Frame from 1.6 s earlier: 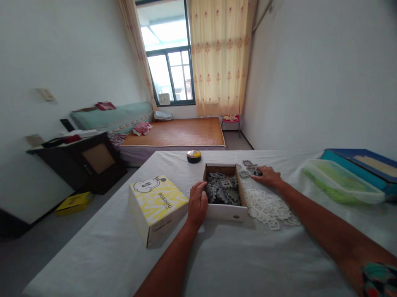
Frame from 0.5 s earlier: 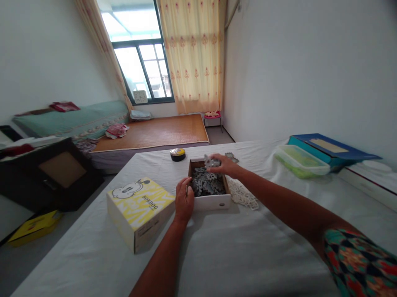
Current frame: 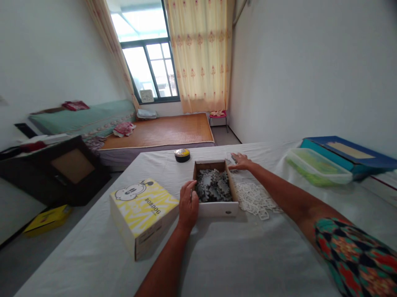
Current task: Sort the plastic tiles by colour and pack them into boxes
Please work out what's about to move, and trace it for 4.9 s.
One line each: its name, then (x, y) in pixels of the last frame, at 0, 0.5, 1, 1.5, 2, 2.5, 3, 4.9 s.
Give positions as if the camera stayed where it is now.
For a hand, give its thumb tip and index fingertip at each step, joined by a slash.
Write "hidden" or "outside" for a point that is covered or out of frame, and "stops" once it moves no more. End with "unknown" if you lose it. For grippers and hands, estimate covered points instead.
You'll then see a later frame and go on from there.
white cardboard box: (215, 190) (215, 190) (215, 191) (215, 190) (214, 193) (213, 198) (213, 198) (245, 214)
yellow and white cartoon box lid: (144, 212) (144, 212) (144, 212) (144, 212) (144, 212) (144, 212) (145, 211) (222, 175)
grey plastic tile: (231, 162) (230, 163) (224, 153) hidden hidden hidden hidden hidden
grey plastic tile: (235, 175) (235, 175) (235, 175) (237, 177) (237, 162) hidden hidden hidden
left hand: (193, 192)/(197, 182) (193, 192)/(197, 183) (193, 192)/(198, 183) (194, 192)/(197, 183) (194, 192)/(197, 183) (133, 200)/(129, 190) (121, 213)/(117, 208) (217, 201)/(207, 184)
right hand: (228, 166)/(232, 153) (229, 170)/(228, 158) (228, 161)/(226, 145) (233, 180)/(234, 172) (234, 162)/(237, 161) (212, 220)/(201, 207) (164, 212)/(165, 204) (257, 190)/(258, 176)

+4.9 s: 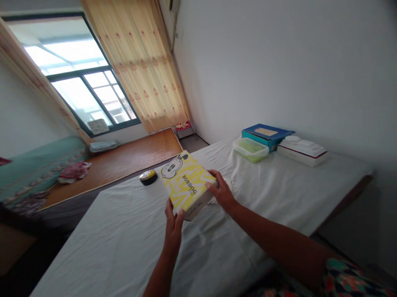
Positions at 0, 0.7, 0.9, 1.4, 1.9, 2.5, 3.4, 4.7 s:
white cardboard box: (198, 208) (318, 197) (305, 190) hidden hidden hidden hidden hidden
yellow and white cartoon box lid: (187, 183) (292, 173) (284, 169) (280, 166) stops
round black tin: (149, 180) (149, 180) (149, 180) (149, 180) (149, 180) (152, 179) (186, 220) (194, 215)
round yellow tin lid: (148, 175) (148, 175) (148, 175) (148, 175) (148, 175) (150, 174) (189, 211) (238, 177)
bunch of white plastic tiles: (217, 191) (217, 191) (217, 191) (217, 191) (217, 191) (217, 191) (217, 191) (208, 192)
left hand: (177, 208)/(169, 196) (192, 220)/(192, 207) (189, 222)/(189, 210) (170, 214)/(172, 206) (153, 189)/(143, 182) (156, 179)/(146, 174) (197, 230)/(181, 198) (195, 229)/(188, 199)
right hand: (204, 185)/(205, 174) (332, 174)/(322, 167) (317, 166)/(312, 162) (301, 165)/(303, 154) (232, 189)/(226, 183) (237, 186)/(232, 183) (189, 229)/(183, 203) (207, 205)/(204, 189)

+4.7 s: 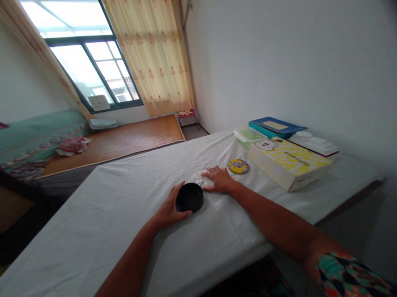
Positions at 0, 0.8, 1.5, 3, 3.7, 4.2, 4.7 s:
round black tin: (190, 198) (191, 200) (196, 204) (193, 200) (194, 199) (192, 200) (185, 200)
bunch of white plastic tiles: (206, 178) (212, 175) (188, 199) (175, 203) stops
left hand: (190, 212)/(185, 181) (193, 212)/(186, 182) (203, 215)/(194, 183) (196, 216)/(189, 183) (198, 215)/(190, 182) (197, 216)/(189, 182) (189, 214)/(183, 183)
right hand: (203, 190)/(202, 175) (211, 172)/(209, 167) (191, 190)/(193, 188) (204, 187)/(199, 179) (205, 168)/(207, 164) (200, 176)/(200, 177) (219, 174)/(215, 168)

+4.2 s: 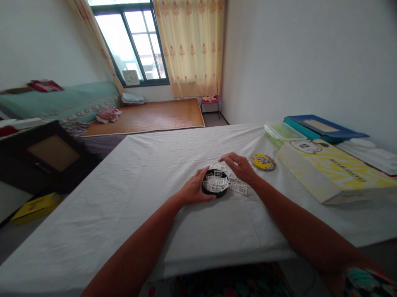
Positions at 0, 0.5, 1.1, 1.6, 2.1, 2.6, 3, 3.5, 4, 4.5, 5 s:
round black tin: (215, 184) (207, 182) (204, 184) (204, 187) (207, 185) (208, 183) (212, 181) (215, 182) (214, 180) (210, 178) (202, 179)
bunch of white plastic tiles: (216, 181) (216, 181) (216, 181) (216, 181) (216, 181) (216, 181) (216, 181) (210, 178) (212, 176) (207, 176) (207, 176)
left hand: (214, 199)/(210, 166) (206, 196)/(205, 166) (202, 199)/(204, 168) (201, 201)/(205, 170) (203, 200)/(206, 170) (206, 197)/(206, 167) (211, 195)/(207, 165) (213, 195)/(207, 164) (214, 192)/(211, 167) (209, 192)/(204, 162) (200, 192)/(198, 163)
right hand: (225, 163)/(223, 164) (241, 166)/(237, 159) (230, 182)/(225, 163) (213, 176)/(205, 165) (218, 178)/(213, 171) (221, 170)/(219, 166) (230, 155)/(231, 150) (213, 173)/(210, 169) (222, 167)/(218, 163) (233, 166)/(229, 164) (221, 186)/(214, 163)

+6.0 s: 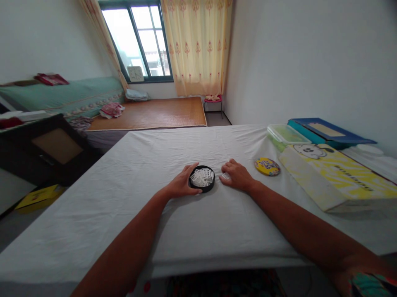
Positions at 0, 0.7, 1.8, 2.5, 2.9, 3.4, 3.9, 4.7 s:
round black tin: (202, 179) hidden (210, 179) (212, 179) (211, 179) (211, 179) (212, 179) hidden
round yellow tin lid: (267, 167) (267, 167) (267, 167) (267, 167) (267, 167) (267, 167) (264, 165) (211, 174)
bunch of white plastic tiles: (202, 177) (202, 177) (202, 177) (211, 177) (211, 176) (212, 177) (214, 177) hidden
right hand: (220, 178)/(223, 175) (232, 170)/(229, 168) (237, 185)/(237, 176) (222, 174)/(221, 167) (219, 176)/(217, 173) (217, 175)/(213, 167) (248, 165)/(255, 154) (209, 187)/(205, 169)

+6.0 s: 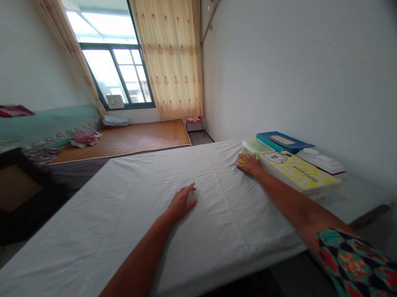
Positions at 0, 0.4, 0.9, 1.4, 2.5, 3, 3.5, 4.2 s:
left hand: (194, 201)/(195, 184) (209, 212)/(214, 207) (233, 229)/(238, 224) stops
right hand: (236, 161)/(239, 154) (199, 191)/(195, 191) (201, 209)/(194, 215) stops

